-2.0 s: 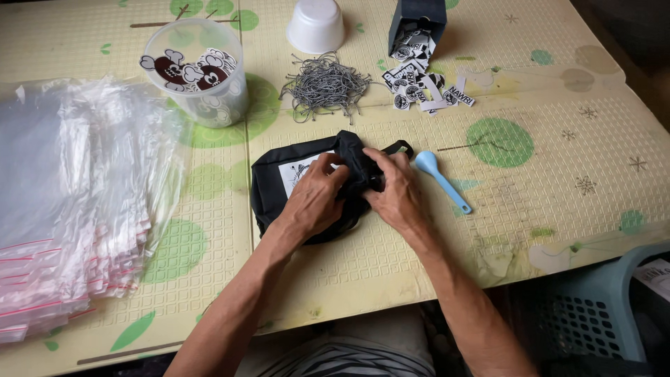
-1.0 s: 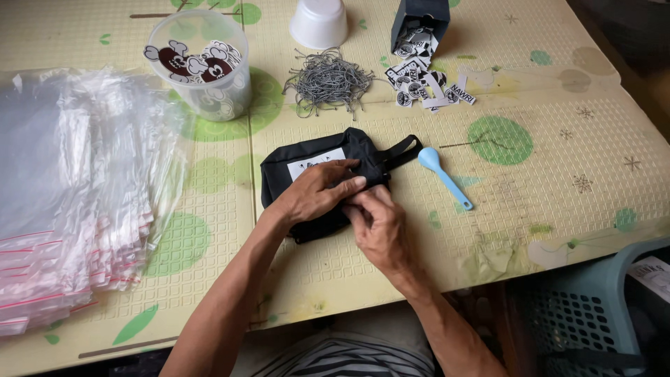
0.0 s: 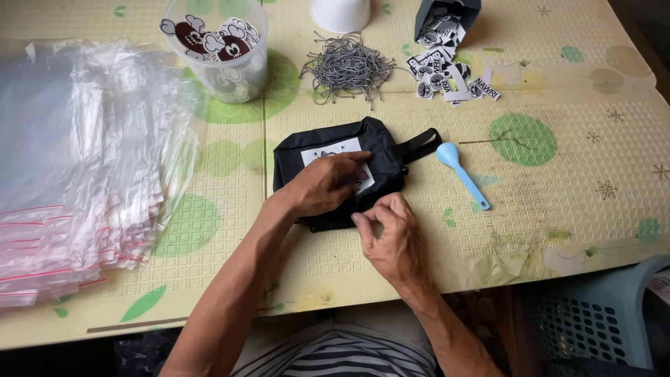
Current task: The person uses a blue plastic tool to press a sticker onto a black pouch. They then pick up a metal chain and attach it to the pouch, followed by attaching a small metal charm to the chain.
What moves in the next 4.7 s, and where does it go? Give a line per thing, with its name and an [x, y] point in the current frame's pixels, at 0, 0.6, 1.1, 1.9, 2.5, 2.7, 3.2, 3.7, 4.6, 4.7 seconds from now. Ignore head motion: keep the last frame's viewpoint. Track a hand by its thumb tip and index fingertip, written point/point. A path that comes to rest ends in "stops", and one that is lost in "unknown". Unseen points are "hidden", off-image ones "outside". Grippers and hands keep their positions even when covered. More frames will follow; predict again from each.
left hand: [358, 187]/[362, 183] [338, 224]/[340, 214] [337, 222]/[336, 214] [340, 214]/[337, 208] [339, 201]/[337, 205] [336, 202]/[335, 203] [339, 215]/[334, 214] [337, 220]/[340, 206] [360, 197]/[361, 191] [360, 198]/[362, 193]
right hand: [355, 215]/[365, 222] [344, 219]/[355, 218] [388, 195]/[394, 192] [409, 173]/[416, 166] [338, 213]/[353, 210] [343, 206]/[351, 209] [377, 202]/[381, 212] [394, 192]/[399, 203] [391, 182]/[396, 191] [383, 183]/[391, 189]

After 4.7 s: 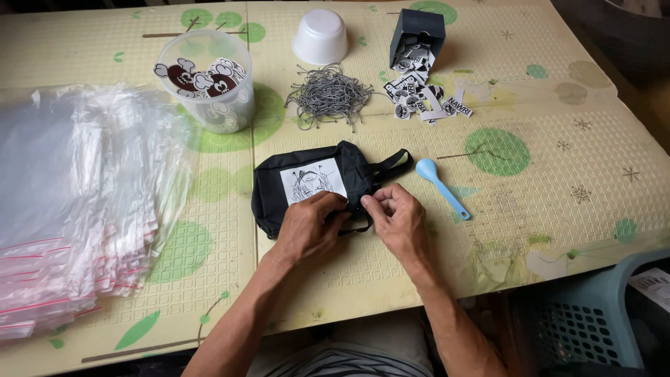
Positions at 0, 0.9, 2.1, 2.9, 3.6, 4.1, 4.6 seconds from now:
right hand: [365, 199]/[373, 204] [374, 206]/[376, 208] [363, 215]/[366, 218] [365, 212]/[367, 215] [367, 207]/[372, 208] [376, 207]/[374, 207] [361, 217]/[362, 212]

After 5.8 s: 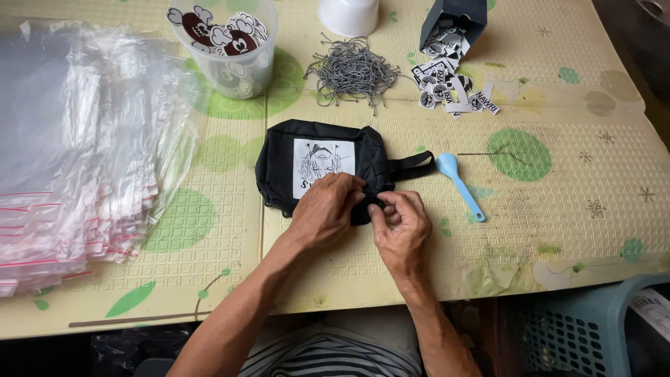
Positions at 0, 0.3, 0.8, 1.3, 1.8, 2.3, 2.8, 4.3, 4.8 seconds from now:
left hand: [361, 194]/[360, 193] [364, 200]/[366, 196] [364, 206]/[365, 201] [364, 209]/[365, 201] stops
right hand: [372, 207]/[378, 197] [379, 202]/[378, 205] [379, 202]/[387, 199] [377, 202]/[378, 206] [387, 199]/[378, 195] [384, 195]/[377, 190] [378, 205]/[380, 194] stops

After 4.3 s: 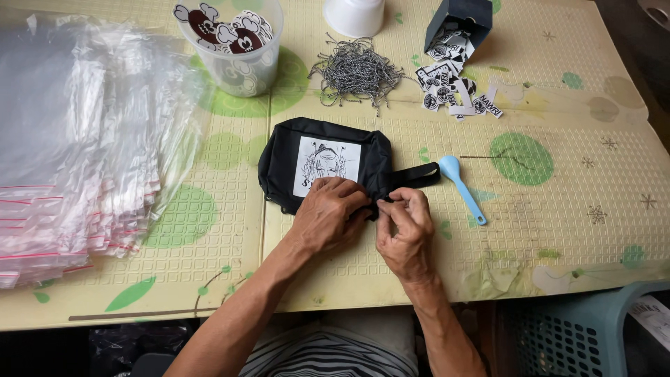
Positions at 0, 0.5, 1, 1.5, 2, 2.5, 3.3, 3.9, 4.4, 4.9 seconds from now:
thin gray chain loop: hidden hidden hidden hidden hidden [380, 58] [397, 21] [386, 27] [344, 55] [330, 52]
left hand: [364, 212]/[364, 207] [364, 212]/[365, 207] [361, 217]/[367, 204] [358, 221]/[370, 201] [361, 225]/[375, 200] [359, 217]/[374, 194] [380, 202]/[375, 177] [346, 38]/[348, 37] [329, 37]/[334, 32] [326, 32]/[329, 24]
right hand: [385, 205]/[379, 205] [380, 203]/[380, 197] [374, 207]/[380, 197] [393, 200]/[389, 195] [418, 93]/[412, 90] [384, 60]/[384, 68] [403, 35]/[403, 37] [403, 41]/[400, 47] [349, 79]/[348, 75] [325, 104]/[327, 103]

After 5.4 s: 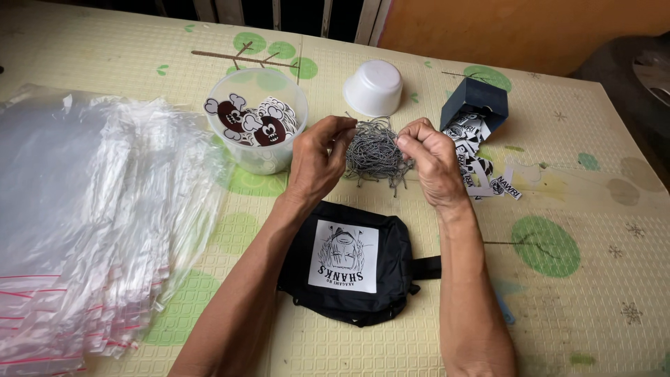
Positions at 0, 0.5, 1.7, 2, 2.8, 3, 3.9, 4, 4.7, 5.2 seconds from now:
thin gray chain loop: [377, 126] [375, 155] [366, 153] [370, 152] [362, 153] [361, 153] [347, 144] [347, 143] [358, 146] [355, 148]
left hand: [350, 131]/[356, 123] [368, 157]/[376, 152] [366, 159]/[366, 145] [368, 158]/[370, 148] [361, 150]/[362, 145] [361, 148]/[363, 145] [352, 148]/[350, 134] [353, 149]/[348, 133] [356, 144]/[344, 127] [350, 141]/[336, 126]
right hand: [398, 142]/[399, 152] [376, 159]/[374, 165] [367, 152]/[375, 147] [368, 150]/[378, 147] [360, 157]/[365, 150] [360, 157]/[363, 150] [346, 163]/[347, 141] [346, 161]/[346, 142] [360, 150]/[359, 149] [361, 151]/[353, 156]

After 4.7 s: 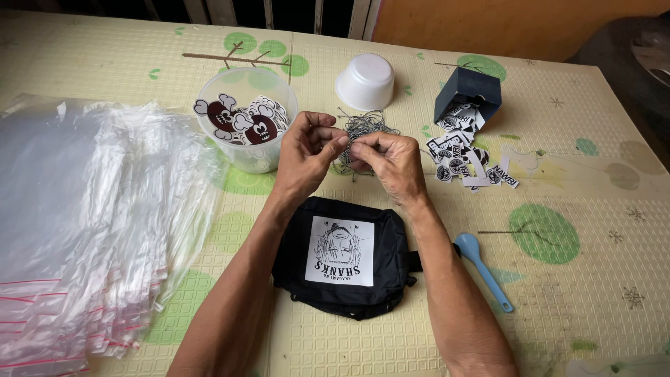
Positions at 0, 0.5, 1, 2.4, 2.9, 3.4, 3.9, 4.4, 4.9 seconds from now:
thin gray chain loop: [349, 140] [346, 143] [337, 137] [414, 319] [395, 321] [395, 316] [393, 315] [394, 303] [392, 303]
left hand: [347, 139]/[335, 123] [341, 136]/[327, 122] [346, 139]/[327, 127] [381, 322]/[380, 320] [378, 318]/[383, 320] [384, 318]/[390, 310] [381, 319]/[391, 307] [379, 305]/[391, 299] [376, 301]/[384, 297]
right hand: [350, 144]/[350, 143] [352, 146]/[345, 151] [340, 154]/[341, 143] [424, 319]/[425, 320] [402, 318]/[402, 322] [403, 314]/[401, 321] [399, 311]/[399, 316] stops

